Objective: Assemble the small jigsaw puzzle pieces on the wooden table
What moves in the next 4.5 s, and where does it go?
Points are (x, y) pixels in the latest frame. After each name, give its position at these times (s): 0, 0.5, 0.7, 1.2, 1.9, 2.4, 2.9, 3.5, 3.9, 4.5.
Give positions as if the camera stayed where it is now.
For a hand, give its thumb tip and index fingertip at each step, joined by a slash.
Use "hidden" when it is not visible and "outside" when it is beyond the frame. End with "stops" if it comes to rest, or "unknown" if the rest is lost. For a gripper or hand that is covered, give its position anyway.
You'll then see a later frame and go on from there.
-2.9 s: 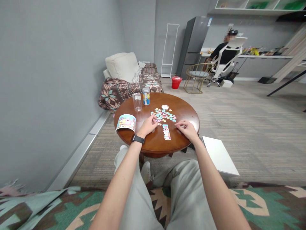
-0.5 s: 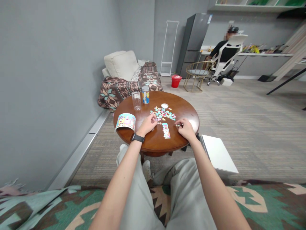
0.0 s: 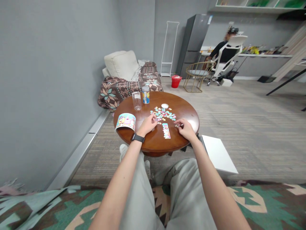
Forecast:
left hand: (155, 122)/(157, 121) (156, 123)/(157, 121) (158, 123)/(159, 123) (160, 125)/(158, 127) (163, 127)/(162, 129) (153, 118)/(153, 121) (147, 120)/(148, 120) (145, 119)/(147, 119) (146, 119)/(148, 118) (155, 121)/(159, 120)
right hand: (179, 128)/(174, 124) (178, 127)/(174, 125) (176, 125)/(175, 126) (173, 126)/(173, 126) (164, 126)/(164, 124) (176, 121)/(173, 120) (173, 124)/(169, 119) (172, 123)/(171, 116) (168, 122)/(168, 119) (170, 121)/(170, 118)

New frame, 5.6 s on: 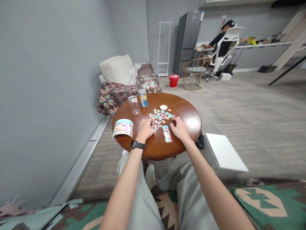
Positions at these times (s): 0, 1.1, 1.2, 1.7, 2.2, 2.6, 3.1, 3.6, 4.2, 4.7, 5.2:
small pink jigsaw piece: (156, 127) (162, 131) (162, 131) (162, 134) stops
left hand: (152, 126)/(155, 124) (161, 129)/(162, 130) (161, 128)/(162, 130) (162, 130)/(163, 132) (162, 131)/(163, 132) (162, 131)/(162, 133) (164, 134)/(162, 133) (164, 134)/(162, 134) (164, 136)/(163, 133) (163, 135)/(163, 133) (158, 132)/(162, 131)
right hand: (171, 123)/(170, 120) (171, 126)/(167, 122) (171, 126)/(167, 122) (171, 125)/(168, 122) (171, 126)/(168, 123) (171, 126)/(168, 123) (171, 126)/(167, 124) (171, 126)/(167, 126) stops

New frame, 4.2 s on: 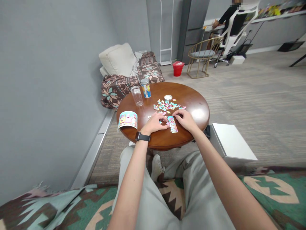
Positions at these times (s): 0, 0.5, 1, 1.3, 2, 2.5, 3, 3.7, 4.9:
left hand: (169, 127)/(168, 124) (168, 126)/(168, 124) (163, 122)/(167, 121) (164, 123)/(167, 122) (167, 126)/(167, 123) (167, 126)/(167, 123) (167, 125)/(166, 122) stops
right hand: (176, 116)/(173, 118) (176, 116)/(173, 118) (176, 116)/(173, 118) (177, 116)/(173, 118) (170, 122)/(168, 119) (169, 122)/(168, 119) (170, 122)/(168, 119) (169, 122)/(168, 118) (171, 119)/(169, 118)

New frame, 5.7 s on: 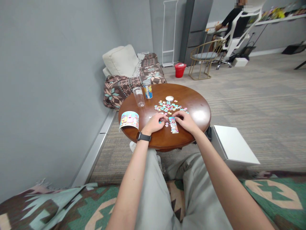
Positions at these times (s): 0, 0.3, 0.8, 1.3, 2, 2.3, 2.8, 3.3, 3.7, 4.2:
left hand: (162, 122)/(167, 122) (164, 122)/(168, 123) (165, 124)/(168, 124) (165, 124)/(168, 125) (166, 123)/(167, 125) (167, 123)/(166, 124) (166, 123)/(166, 124) (165, 123)/(166, 124) (166, 123)/(166, 125) (159, 117)/(162, 117)
right hand: (175, 118)/(173, 118) (176, 118)/(173, 118) (176, 118)/(173, 118) (176, 118)/(173, 119) (179, 115)/(174, 117) (179, 116)/(174, 117) (179, 116)/(175, 117) (179, 116)/(175, 117) (179, 116)/(175, 117) (180, 117)/(178, 109)

